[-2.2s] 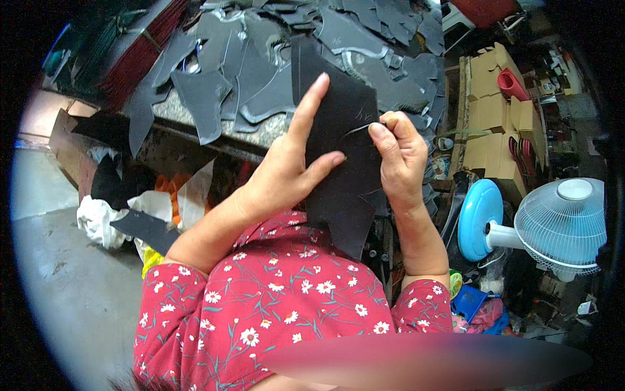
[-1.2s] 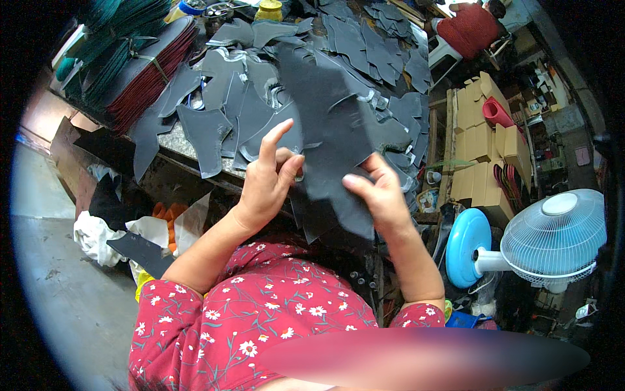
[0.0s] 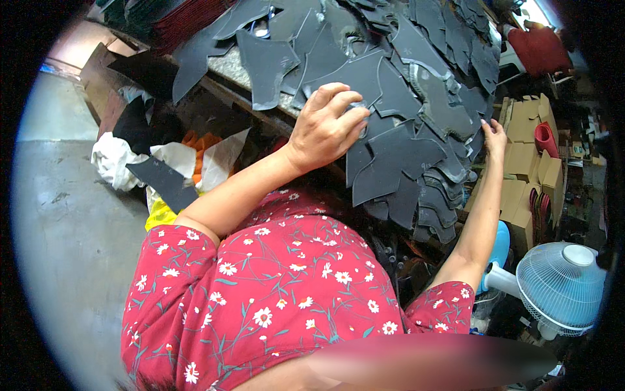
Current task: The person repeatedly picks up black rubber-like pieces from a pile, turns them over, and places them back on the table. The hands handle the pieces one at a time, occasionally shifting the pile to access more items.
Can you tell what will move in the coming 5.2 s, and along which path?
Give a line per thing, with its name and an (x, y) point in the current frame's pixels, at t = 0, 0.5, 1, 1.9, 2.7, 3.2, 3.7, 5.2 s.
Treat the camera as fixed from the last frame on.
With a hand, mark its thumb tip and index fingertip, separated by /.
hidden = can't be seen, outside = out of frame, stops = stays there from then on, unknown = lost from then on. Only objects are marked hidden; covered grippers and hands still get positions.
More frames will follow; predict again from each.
black notched rubber piece: (473, 106) (473, 106) (489, 141) (499, 142) (499, 175) (491, 200) (501, 185) (468, 140)
black curved flared rubber piece: (420, 49) (420, 49) (420, 49) (409, 48) (388, 128) (380, 159) (417, 195) (389, 164)
left hand: (359, 123)/(366, 112) (353, 116)/(363, 103) (379, 102)/(393, 88) (419, 37)/(421, 32) (397, 108)/(402, 98) (396, 151)/(403, 134) (435, 193)/(452, 179) (407, 147)/(427, 133)
right hand: (480, 119)/(489, 119) (486, 122)/(494, 123) (499, 145)/(499, 139) (492, 143)/(486, 133) (493, 175)/(489, 165) (493, 197)/(490, 180) (499, 186)/(495, 178) (462, 144)/(460, 135)

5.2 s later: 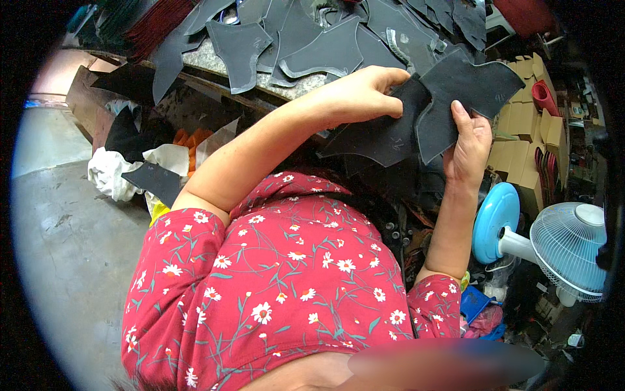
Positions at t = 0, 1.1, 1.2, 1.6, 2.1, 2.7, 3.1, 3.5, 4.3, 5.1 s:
black notched rubber piece: (461, 96) (456, 96) (455, 96) (444, 90) (441, 99) (442, 97) (440, 95) (442, 93) (413, 59) (379, 40)
black curved flared rubber piece: (381, 132) (382, 139) (382, 139) (377, 139) (376, 146) (377, 152) (377, 155) (379, 156) (363, 139) (350, 113)
left hand: (397, 111)/(417, 95) (403, 122)/(421, 105) (410, 113)/(413, 100) (422, 93)/(417, 94) (426, 101)/(409, 107) (419, 102)/(412, 104) (426, 112)/(426, 112) (426, 128)/(429, 108) (397, 81)/(400, 86) (360, 52)/(367, 56)
right hand: (456, 102)/(453, 93) (448, 103)/(444, 89) (446, 102)/(442, 88) (442, 110)/(440, 92) (430, 116)/(433, 101) (432, 118)/(434, 105) (432, 114)/(437, 97) (431, 113)/(440, 93) (400, 129)/(394, 141) (467, 41)/(483, 29)

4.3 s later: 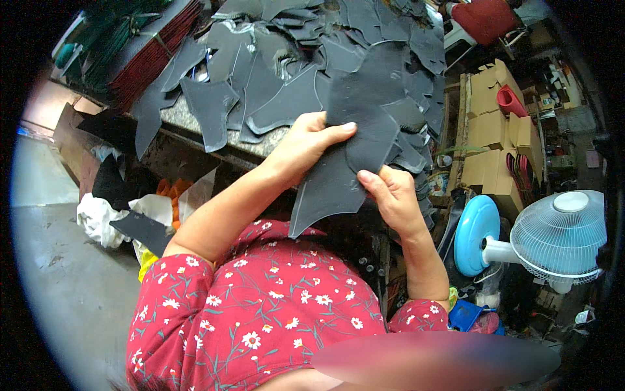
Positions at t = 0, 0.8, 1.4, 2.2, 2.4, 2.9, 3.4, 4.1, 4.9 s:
long black joined rubber panel: (428, 49) (428, 49) (457, 48) (360, 116) (367, 107) (361, 112) (451, 120) (452, 159) (443, 148)
black notched rubber piece: (367, 103) (335, 86) (335, 86) (254, 83) (237, 90) (250, 111) (354, 155) (378, 156) (378, 156)
black curved flared rubber piece: (329, 184) (317, 160) (313, 161) (256, 160) (227, 173) (233, 186) (308, 206) (338, 203) (338, 203)
left hand: (354, 126)/(359, 129) (319, 101)/(327, 103) (317, 101)/(327, 100) (229, 94)/(245, 83) (225, 120)/(236, 120) (241, 132)/(246, 114) (339, 161)/(341, 141) (373, 159)/(373, 135) (275, 97)/(273, 76)
right hand: (361, 170)/(358, 181) (425, 67)/(441, 51) (466, 64)/(465, 57) (397, 148)/(403, 124) (401, 153)/(408, 117) (373, 175)/(368, 137) (447, 157)/(444, 148) (451, 183)/(428, 169) (439, 161)/(427, 147)

